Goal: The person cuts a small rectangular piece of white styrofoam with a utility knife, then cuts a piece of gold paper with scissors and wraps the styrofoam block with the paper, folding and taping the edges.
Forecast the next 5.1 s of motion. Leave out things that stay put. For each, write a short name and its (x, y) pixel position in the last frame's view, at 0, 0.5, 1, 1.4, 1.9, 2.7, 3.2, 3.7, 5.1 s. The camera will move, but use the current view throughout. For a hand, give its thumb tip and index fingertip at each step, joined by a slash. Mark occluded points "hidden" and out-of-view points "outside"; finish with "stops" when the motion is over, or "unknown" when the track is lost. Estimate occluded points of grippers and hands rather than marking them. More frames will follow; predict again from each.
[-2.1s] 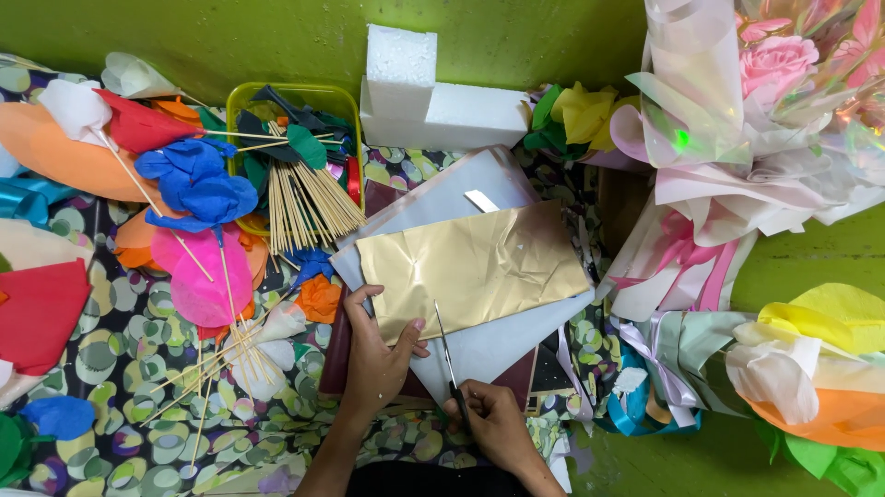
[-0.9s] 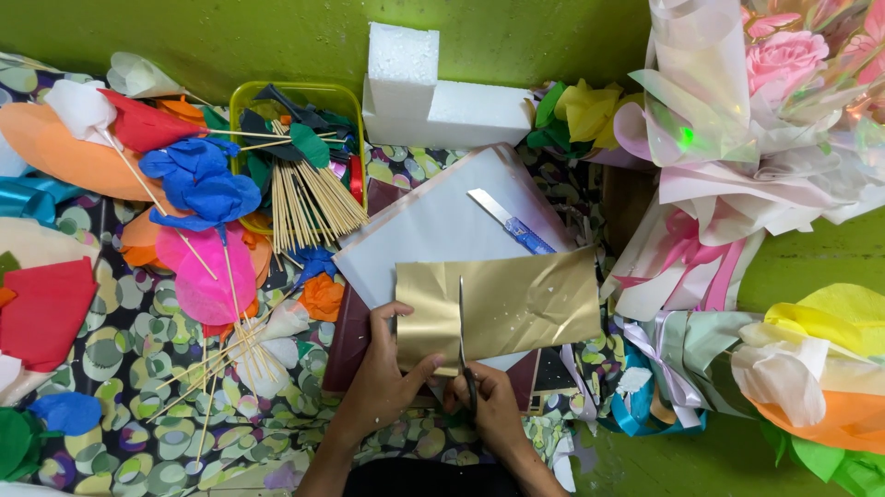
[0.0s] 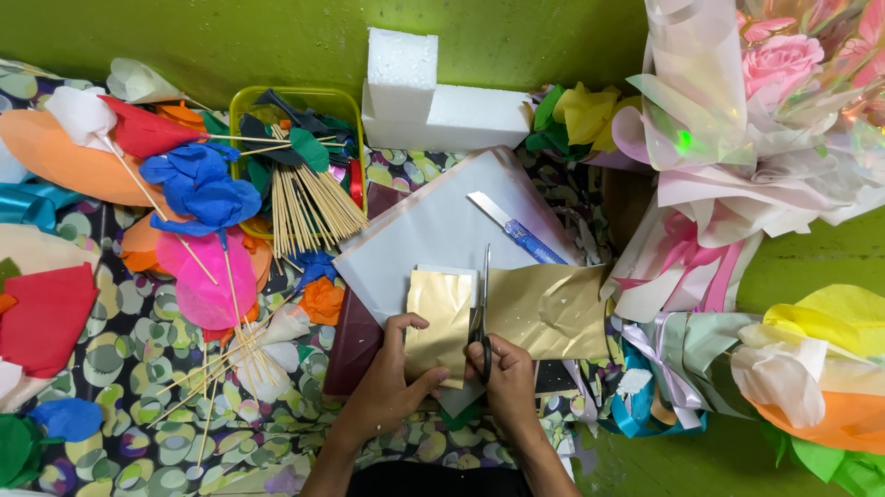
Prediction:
black-handled scissors: (481, 326) (536, 277) (530, 267) stops
small gold paper strip with mint back: (438, 326) (411, 300) (414, 277) (433, 273) (441, 259) (449, 265) (427, 288) (425, 286) (438, 352)
left hand: (447, 369)/(429, 329) (421, 351)/(393, 307) (430, 350)/(427, 318) (453, 364)/(440, 330) (447, 319)/(447, 320) (442, 331)/(441, 332) (403, 323)/(411, 322) (426, 325)/(425, 321) (430, 341)/(443, 339)
right hand: (471, 342)/(469, 368) (526, 299)/(512, 285) (498, 303)/(488, 295) (463, 303)/(475, 321) (453, 305)/(460, 322) (449, 297)/(452, 309) (444, 315)/(491, 303) (433, 332)/(429, 325) (436, 322)/(439, 340)

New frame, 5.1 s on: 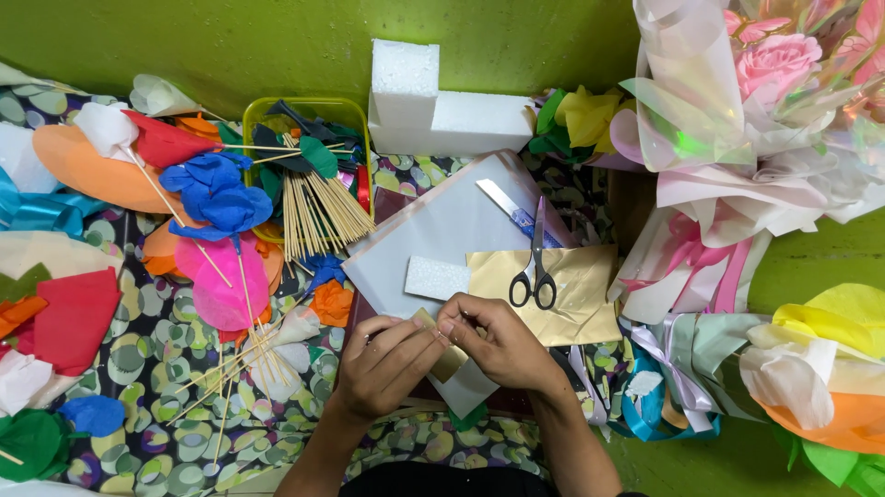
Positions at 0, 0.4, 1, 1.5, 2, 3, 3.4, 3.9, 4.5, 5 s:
small gold paper strip with mint back: (441, 351) (471, 293) (472, 294) (474, 298) (496, 291) (523, 290) (518, 290) (521, 289) (531, 293) (520, 293)
left hand: (432, 339)/(445, 338) (436, 351)/(438, 351) (355, 332)/(349, 333) (372, 330)/(360, 326) (344, 350)/(329, 351) (289, 473)/(286, 461) (313, 473)/(287, 479) (316, 482)/(303, 483) (309, 468)/(275, 482) (293, 474)/(281, 477)
right hand: (439, 321)/(443, 339) (497, 268)/(493, 284) (513, 272)/(507, 285) (516, 277)/(510, 290) (547, 275)/(541, 286) (566, 279)/(556, 287) (564, 279)/(555, 287) (566, 281)/(554, 294) (568, 286)/(556, 301) (562, 287)/(550, 300)

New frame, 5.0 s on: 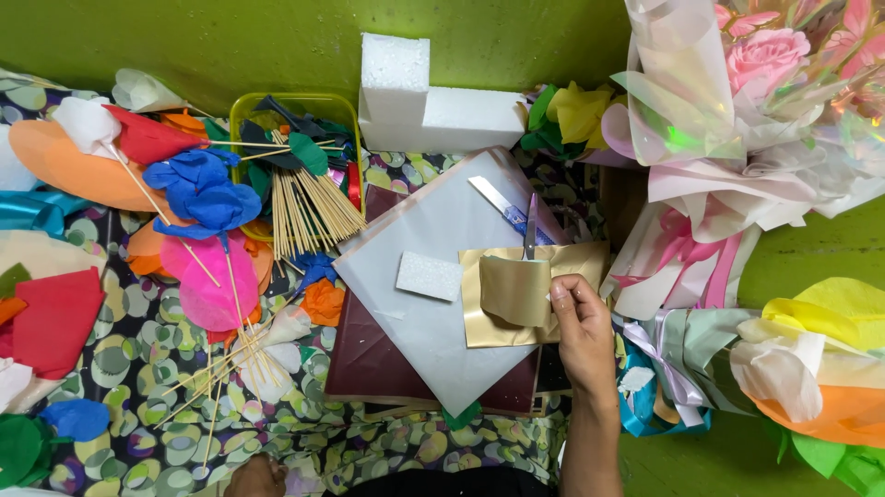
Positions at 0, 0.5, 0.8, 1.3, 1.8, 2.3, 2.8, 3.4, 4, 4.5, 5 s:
small gold paper strip with mint back: (516, 291) (509, 291) (509, 291) (510, 293) (513, 289) (511, 283) (514, 291) (521, 318) (499, 314) (481, 325) (473, 323)
small white styrofoam block: (429, 276) (429, 276) (429, 276) (429, 276) (429, 276) (434, 279) (424, 296) (469, 359) (467, 361) (457, 366) (452, 363)
left hand: (287, 477)/(274, 480) (277, 451)/(285, 473) (290, 475)/(296, 476) (310, 478)/(296, 470) (378, 365)/(370, 370) (445, 286)/(410, 251) (434, 309)/(407, 260) (479, 372)/(478, 327) (471, 383)/(481, 331) (462, 398)/(486, 343) (454, 394)/(471, 338)
right hand: (557, 285)/(545, 298) (550, 284)/(540, 297) (549, 285)/(538, 296) (551, 286)/(540, 299) (568, 291)/(560, 299) (546, 300)/(561, 282) (568, 285)/(561, 270) (559, 288)/(554, 288) (516, 319)/(538, 290) (474, 350)/(481, 324) (485, 324)/(486, 323)

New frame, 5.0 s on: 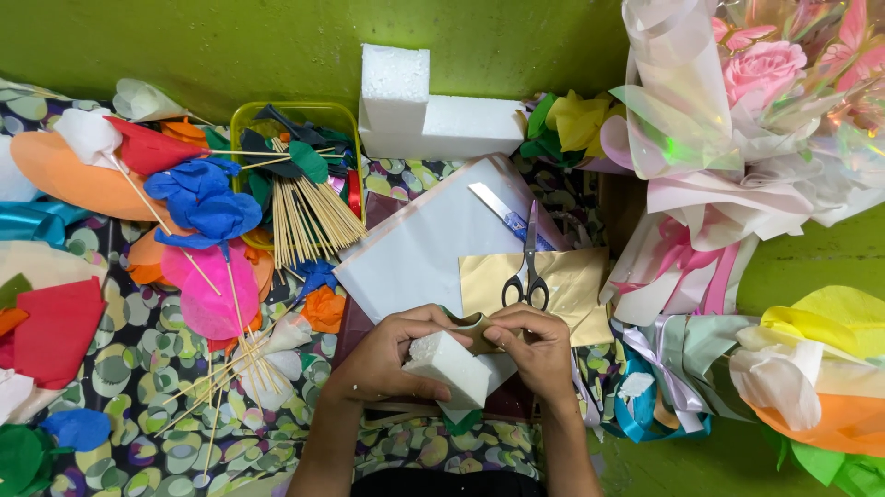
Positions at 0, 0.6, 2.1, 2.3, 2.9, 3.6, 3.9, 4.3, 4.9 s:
small gold paper strip with mint back: (470, 329) (494, 318) (484, 325) (484, 320) (491, 314) (489, 312) (476, 323) (465, 298) (454, 308)
small white styrofoam block: (449, 370) (446, 388) (392, 391) stops
left hand: (451, 400)/(468, 343) (459, 343)/(440, 342) (459, 322)/(456, 321) (450, 321)/(469, 299) (464, 326)/(467, 307) (464, 326)/(467, 304) (465, 308)/(468, 289) (451, 290)/(458, 296) (436, 297)/(443, 318)
right hand: (482, 329)/(484, 328) (533, 295)/(520, 300) (477, 316)/(499, 304) (495, 305)/(507, 302) (508, 288)/(500, 304) (509, 285)/(492, 307) (486, 293)/(481, 316) (477, 318)/(494, 287) (447, 334)/(451, 319)

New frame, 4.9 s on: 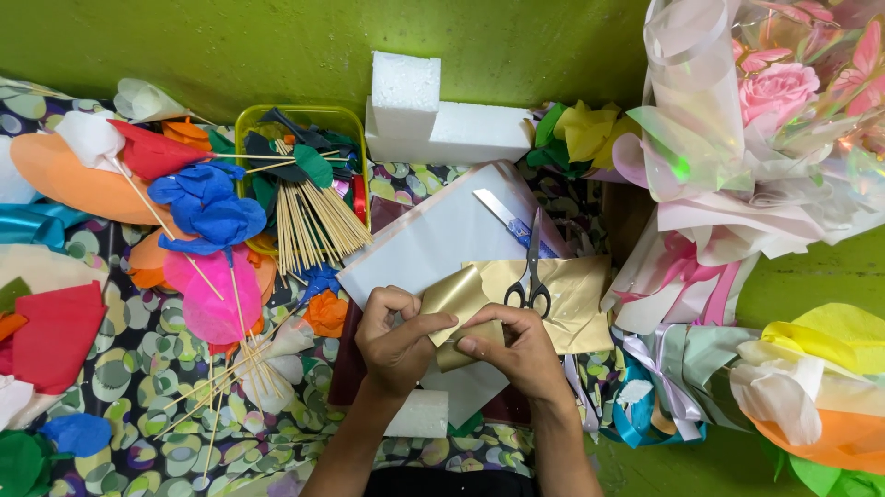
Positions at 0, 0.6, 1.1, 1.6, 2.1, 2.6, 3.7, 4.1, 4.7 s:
small gold paper strip with mint back: (460, 318) (473, 321) (474, 318) (470, 338) (473, 355) (482, 353) (474, 336) (459, 330) (460, 323)
left hand: (443, 307)/(450, 328) (428, 326)/(435, 338) (463, 326)/(458, 340) (456, 352)/(455, 346) (459, 367)/(443, 364) (472, 361)/(451, 370) (462, 356)/(452, 356) (447, 341)/(428, 357) (454, 342)/(457, 329)
right hand: (454, 343)/(457, 328) (461, 339)/(461, 328) (460, 343)/(459, 331) (465, 362)/(451, 334) (475, 385)/(463, 363) (476, 377)/(469, 358) (479, 368)/(461, 332) (491, 376)/(511, 369) (456, 354)/(462, 349)

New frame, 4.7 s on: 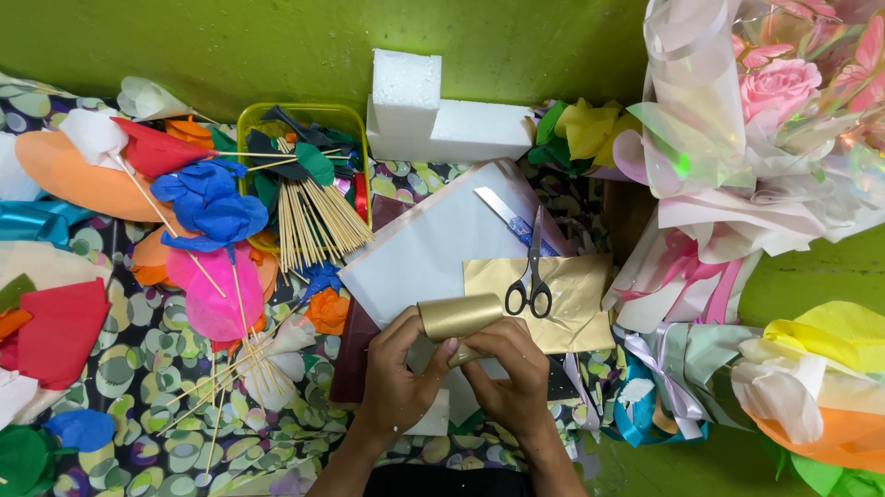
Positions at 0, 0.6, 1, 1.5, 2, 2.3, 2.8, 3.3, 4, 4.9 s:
small gold paper strip with mint back: (460, 319) (466, 311) (445, 311) (450, 304) (492, 283) (483, 269) (477, 304) (468, 309) stops
left hand: (454, 338)/(457, 325) (448, 337)/(446, 327) (416, 325)/(411, 319) (415, 320)/(415, 309) (428, 331)/(427, 325) (462, 335)/(468, 338) (464, 355)/(464, 347) (455, 365)/(463, 371) (405, 336)/(387, 324) (366, 307)/(372, 289)
right hand: (457, 350)/(462, 345) (473, 336)/(460, 336) (502, 334)/(490, 328) (481, 338)/(483, 328) (479, 340)/(481, 334) (470, 342)/(472, 332) (472, 344)/(470, 354) (483, 308)/(473, 314) (493, 298)/(486, 302) (492, 300)/(485, 305)

